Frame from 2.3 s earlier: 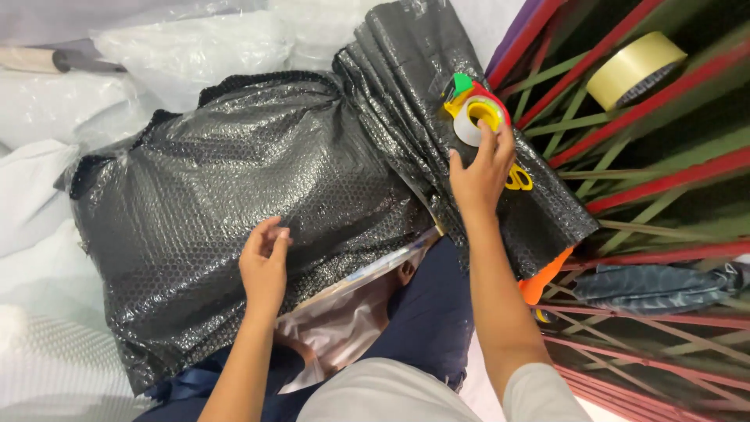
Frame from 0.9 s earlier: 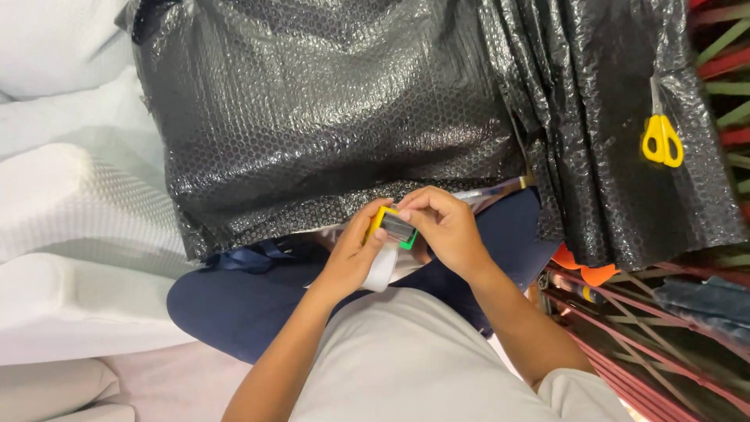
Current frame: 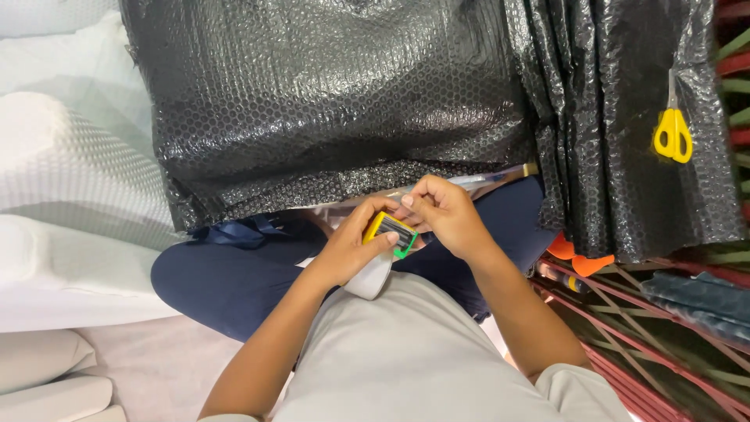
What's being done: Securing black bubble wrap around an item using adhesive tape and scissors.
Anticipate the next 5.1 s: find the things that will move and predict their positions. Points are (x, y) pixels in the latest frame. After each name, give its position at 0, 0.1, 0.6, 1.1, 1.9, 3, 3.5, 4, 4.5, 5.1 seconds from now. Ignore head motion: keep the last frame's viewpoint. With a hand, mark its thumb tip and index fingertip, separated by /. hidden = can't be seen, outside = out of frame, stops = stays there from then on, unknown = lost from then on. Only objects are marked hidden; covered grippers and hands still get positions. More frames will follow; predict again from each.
yellow tape dispenser: (380, 251) (381, 250) (382, 253) (382, 261) (370, 231) (356, 259) (355, 261) (354, 262) (357, 264) (336, 262)
yellow-handled scissors: (673, 122) (673, 122) (673, 122) (673, 122) (666, 123) (436, 216) (392, 160) (387, 160) (414, 183) (416, 215)
left hand: (396, 239)/(396, 208) (405, 245)/(399, 216) (405, 253)/(392, 209) (404, 266)/(413, 213) (385, 234)/(387, 167) (376, 260)/(375, 200) (379, 259)/(375, 205) (379, 261)/(374, 205) (382, 266)/(386, 203) (361, 256)/(360, 193)
right hand: (407, 197)/(409, 203) (406, 196)/(408, 202) (405, 198)/(411, 204) (410, 200)/(400, 195) (668, 148)/(679, 149) (436, 236)/(430, 211) (390, 192)/(406, 155) (386, 191)/(400, 153) (413, 209)/(409, 194) (432, 231)/(431, 221)

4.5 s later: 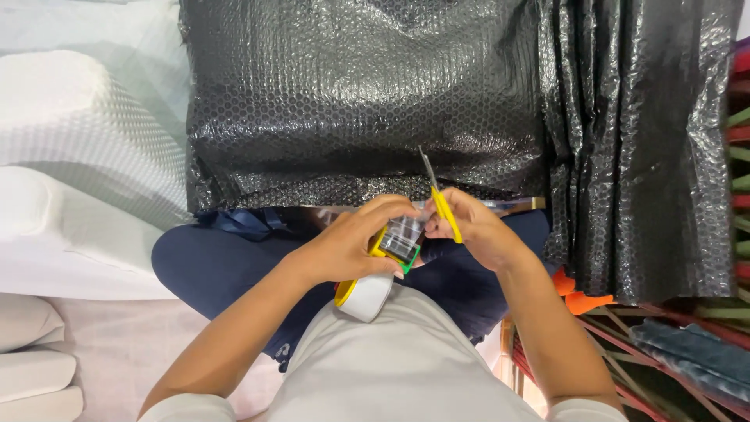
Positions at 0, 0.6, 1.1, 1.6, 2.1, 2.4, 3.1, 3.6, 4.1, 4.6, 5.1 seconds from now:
yellow tape dispenser: (379, 268) (360, 263) (357, 262) (357, 262) (358, 263) (356, 261) (353, 259) (354, 252) (451, 177) (663, 105) (704, 79)
yellow-handled scissors: (439, 199) (434, 231) (431, 228) (429, 232) (424, 225) (423, 223) (422, 221) (426, 219) (532, 171) (695, 146) (689, 155)
small piece of clear tape: hidden hidden hidden hidden hidden hidden hidden (389, 184) (452, 87) outside outside
left hand: (402, 274)/(416, 214) (383, 261)/(392, 200) (381, 262)/(391, 201) (379, 263)/(390, 200) (379, 265)/(390, 204) (379, 264)/(389, 202) (377, 261)/(386, 198) (379, 253)/(385, 182) (485, 168)/(452, 85) (737, 74)/outside outside
right hand: (437, 224)/(433, 210) (450, 249)/(449, 239) (446, 241)/(445, 235) (451, 249)/(437, 238) (446, 241)/(431, 230) (439, 238)/(433, 227) (434, 233)/(436, 228) (441, 234)/(440, 226) (524, 193)/(543, 188) (680, 164)/(691, 170) outside

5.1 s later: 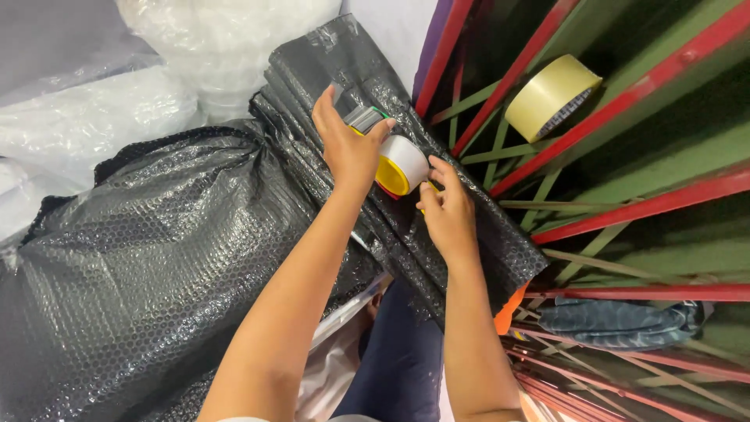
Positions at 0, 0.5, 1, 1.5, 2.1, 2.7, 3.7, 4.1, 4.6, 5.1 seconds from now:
yellow tape dispenser: (387, 152) (379, 168) (367, 170) stops
black bubble wrap sheet around a package: (158, 281) (158, 281) (158, 281) (158, 281) (158, 281) (155, 312) (150, 314) (147, 313) (151, 311) (159, 305)
small piece of clear tape: (335, 90) (294, 195) (246, 315) outside (217, 412) (203, 416) (184, 412) outside (178, 408) outside
left hand: (391, 120)/(330, 89) (349, 156)/(333, 131) (232, 357)/(243, 314) outside outside outside outside (161, 420)/(167, 417) (161, 414)/(165, 415) (171, 405)/(168, 404)
right hand: (427, 188)/(431, 162) (396, 201)/(416, 174) (336, 271)/(333, 252) outside outside/(221, 417) (217, 408)/(206, 416) (189, 411)/(193, 408) (179, 421)/(182, 421) (183, 402)/(184, 405) outside

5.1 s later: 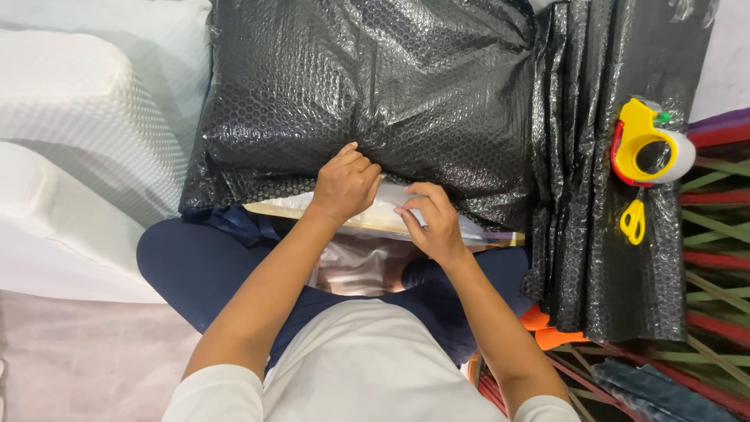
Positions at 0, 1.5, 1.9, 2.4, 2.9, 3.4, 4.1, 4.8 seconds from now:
small piece of clear tape: (404, 191) (387, 172) (389, 168) hidden hidden hidden hidden hidden
left hand: (380, 171)/(377, 169) (378, 165)/(375, 166) (380, 168)/(375, 166) (380, 164)/(388, 137) (384, 173)/(383, 127) stops
right hand: (397, 206)/(406, 206) (397, 174)/(400, 171) (398, 172)/(402, 167) (398, 172)/(402, 164) (396, 170)/(403, 163) (397, 166)/(404, 161) (397, 166)/(416, 150) (405, 166)/(416, 161)

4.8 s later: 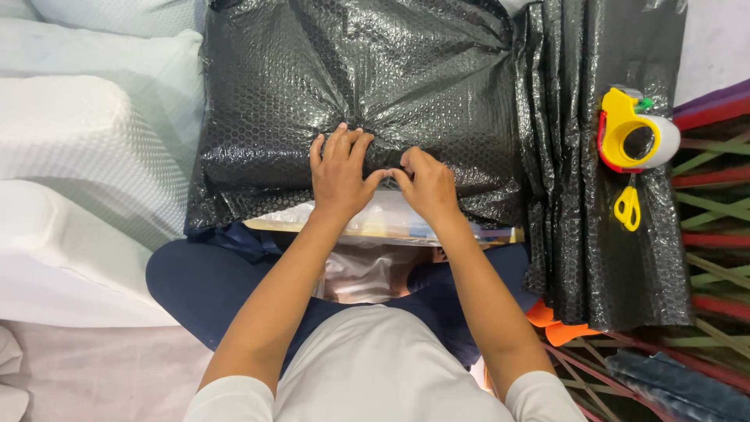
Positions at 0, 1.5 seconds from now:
black bubble wrap sheet around a package: (357, 100) (377, 106)
left hand: (384, 174)/(370, 138) (410, 211)/(437, 180)
right hand: (394, 172)/(405, 166) (501, 226)/(493, 219)

